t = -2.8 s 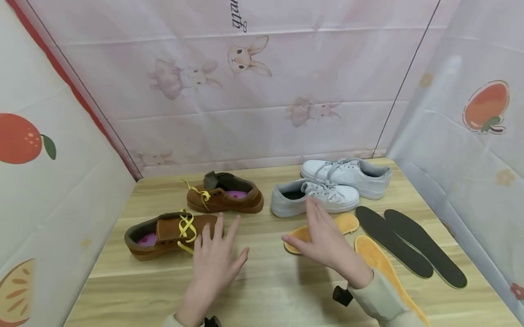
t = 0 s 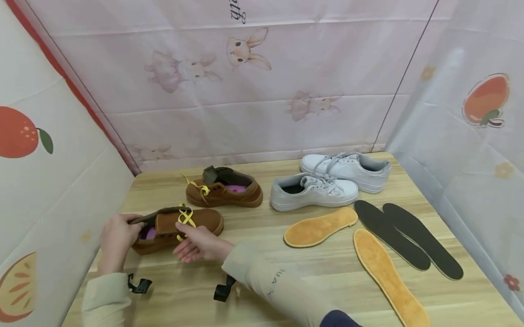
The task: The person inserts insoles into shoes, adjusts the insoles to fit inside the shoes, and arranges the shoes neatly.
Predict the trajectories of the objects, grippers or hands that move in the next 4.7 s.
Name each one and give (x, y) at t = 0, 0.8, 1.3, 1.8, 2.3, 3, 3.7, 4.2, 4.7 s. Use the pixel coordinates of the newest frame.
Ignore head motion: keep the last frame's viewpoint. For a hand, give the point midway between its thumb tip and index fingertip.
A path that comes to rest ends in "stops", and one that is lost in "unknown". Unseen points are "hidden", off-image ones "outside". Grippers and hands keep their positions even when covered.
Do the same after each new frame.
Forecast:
brown shoe with yellow laces: (174, 229) (177, 226) (176, 232) (189, 230) (216, 233) (250, 249) (255, 248) stops
left hand: (141, 220) (142, 219) (143, 228) (157, 241) (185, 257) (233, 289) (236, 277) (241, 274) (235, 272)
right hand: (173, 238) (176, 241) (187, 240) (210, 237) (240, 235) (260, 239) (259, 230) (262, 229) (264, 223)

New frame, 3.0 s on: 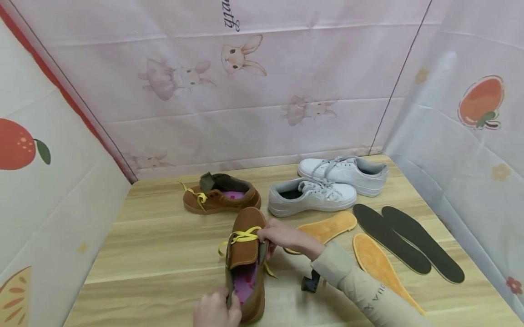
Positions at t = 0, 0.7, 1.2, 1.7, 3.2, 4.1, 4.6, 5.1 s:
brown shoe with yellow laces: (246, 259) (250, 257) (251, 255) (253, 256) (257, 276) stops
orange fleece insole: (323, 229) (323, 229) (323, 229) (323, 229) (323, 229) (316, 240) (316, 239) (317, 236)
left hand: (231, 299) (235, 286) (239, 282) (233, 280) (281, 236) (291, 239) (289, 239) (286, 232)
right hand: (258, 246) (258, 236) (261, 235) (262, 229) (323, 225) (324, 233) stops

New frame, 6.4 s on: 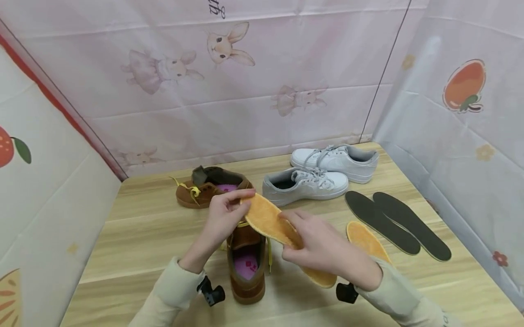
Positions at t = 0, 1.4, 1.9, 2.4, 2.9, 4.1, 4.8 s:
brown shoe with yellow laces: (246, 252) (246, 252) (248, 245) (247, 234) (247, 230) stops
orange fleece insole: (284, 233) hidden (294, 273) (266, 284) (256, 294) (245, 284) (243, 282)
left hand: (249, 198) (236, 209) (234, 244) (228, 237) stops

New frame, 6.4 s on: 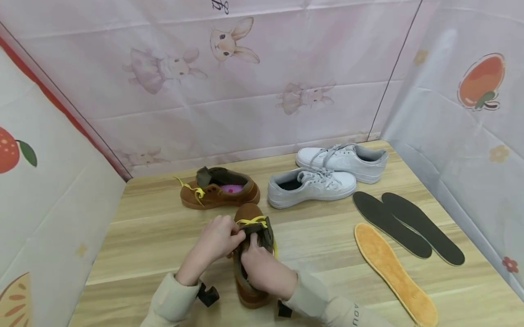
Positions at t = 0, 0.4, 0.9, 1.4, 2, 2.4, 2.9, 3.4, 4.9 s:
brown shoe with yellow laces: (253, 241) (253, 242) (253, 243) (252, 244) (251, 253) (252, 253) (252, 254) (251, 256) (185, 265)
orange fleece insole: hidden (251, 245) (252, 245) (252, 245) (253, 264) (253, 264) (252, 269) (252, 270) (185, 278)
left hand: (234, 237) (234, 238) (234, 238) (234, 238) (233, 248) (233, 249) (233, 250) (233, 253) (160, 266)
right hand: (246, 261) (247, 267) (245, 258) (247, 269) (257, 236) (267, 242) (266, 246) (265, 249) (200, 263)

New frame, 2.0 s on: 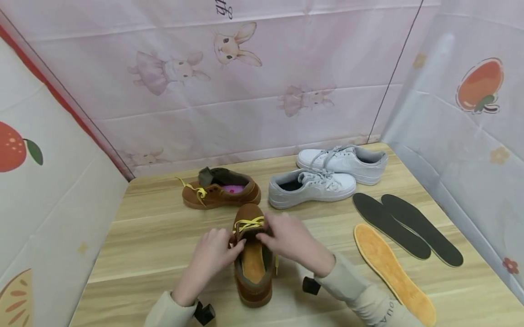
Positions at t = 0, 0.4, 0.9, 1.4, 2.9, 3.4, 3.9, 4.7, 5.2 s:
brown shoe with yellow laces: (252, 252) (256, 248) (254, 251) (250, 257) (176, 274) (176, 269) (180, 278) stops
orange fleece insole: (254, 263) (254, 263) (253, 267) (253, 268) (185, 277) (183, 274) (185, 278) stops
left hand: (234, 246) (234, 247) (235, 249) (234, 251) (162, 263) (167, 258) (179, 227) (216, 196) (216, 193)
right hand: (258, 235) (268, 241) (266, 245) (266, 247) (201, 261) (201, 257) (213, 248) (242, 177) (242, 181)

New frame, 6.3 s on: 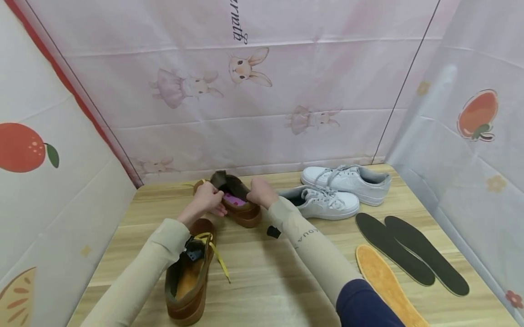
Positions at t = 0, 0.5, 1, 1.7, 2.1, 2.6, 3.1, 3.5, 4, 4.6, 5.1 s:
brown shoe with yellow laces: (232, 199) (235, 198) (233, 201) (244, 215) (260, 248) (264, 263) (261, 261) stops
left hand: (220, 198) (218, 194) (215, 191) (224, 207) (241, 237) (246, 251) (244, 255) (245, 253) (247, 230) (252, 227) (252, 227)
right hand: (250, 195) (249, 196) (248, 204) (256, 228) (271, 266) (272, 285) (271, 283) (272, 277) (290, 263) (384, 287) (384, 288)

